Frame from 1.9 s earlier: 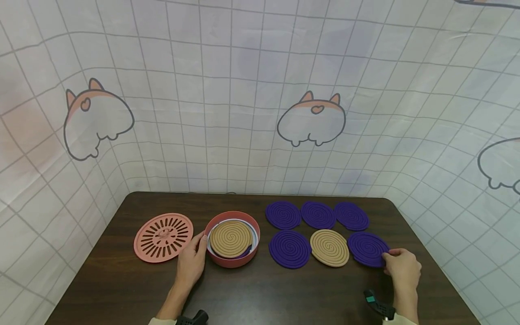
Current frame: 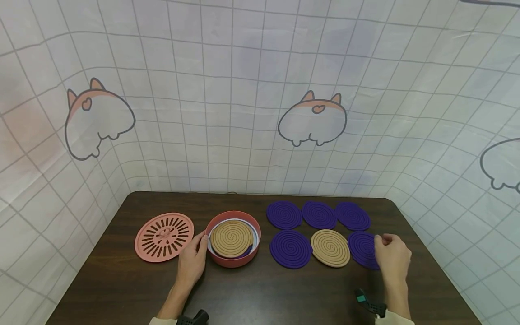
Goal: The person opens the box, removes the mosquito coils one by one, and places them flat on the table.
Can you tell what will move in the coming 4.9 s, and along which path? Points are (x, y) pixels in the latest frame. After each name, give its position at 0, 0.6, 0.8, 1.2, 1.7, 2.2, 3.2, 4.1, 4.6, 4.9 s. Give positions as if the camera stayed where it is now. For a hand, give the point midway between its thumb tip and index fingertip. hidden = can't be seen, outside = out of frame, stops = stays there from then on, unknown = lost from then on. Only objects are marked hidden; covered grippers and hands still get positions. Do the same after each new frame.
right hand: (377, 234) (370, 229) (366, 227) (362, 225) (353, 223) (344, 220) (312, 214) (288, 214) (274, 214) (267, 215)

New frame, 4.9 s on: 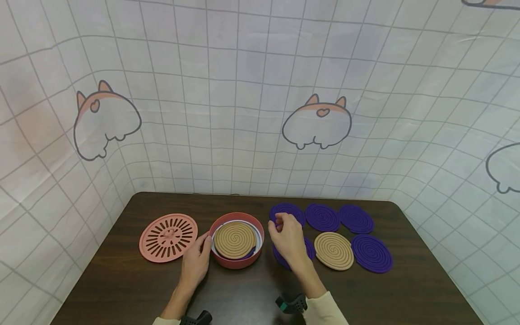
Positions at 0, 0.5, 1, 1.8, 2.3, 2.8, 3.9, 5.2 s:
right hand: (271, 217) (261, 220) (253, 223) (245, 230) (243, 234) (242, 233) (245, 224) (240, 231)

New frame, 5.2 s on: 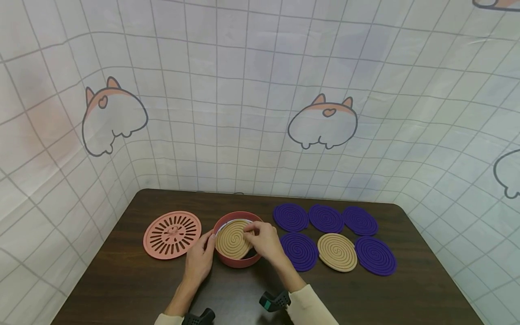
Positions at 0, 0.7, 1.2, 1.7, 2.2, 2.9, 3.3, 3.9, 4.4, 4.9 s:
tan mosquito coil: (235, 240) (235, 238) (240, 233) (243, 232) (248, 231) (257, 233) (266, 236) (279, 243) (288, 250) (292, 263)
right hand: (244, 230) (245, 228) (249, 224) (253, 223) (258, 223) (268, 225) (277, 228) (289, 234) (298, 242) (302, 253)

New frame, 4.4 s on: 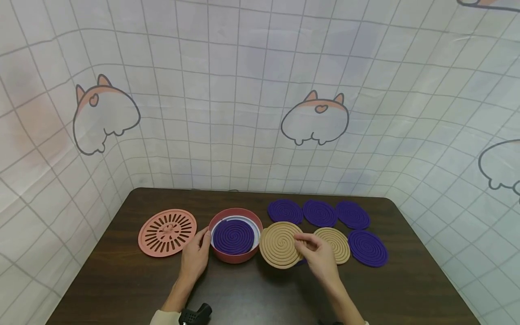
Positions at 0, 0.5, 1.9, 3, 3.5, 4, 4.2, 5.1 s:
tan mosquito coil: (283, 245) (287, 257) (300, 287) stops
right hand: (292, 237) (296, 248) (306, 273) (308, 275) (309, 276) (314, 278) (314, 277) (314, 273)

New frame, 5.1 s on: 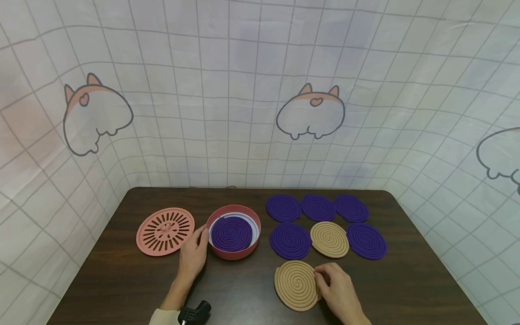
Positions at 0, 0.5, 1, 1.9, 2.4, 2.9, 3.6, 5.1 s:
right hand: (312, 269) (308, 257) (301, 246) (282, 230) (274, 223) (266, 219) (257, 216) (241, 219)

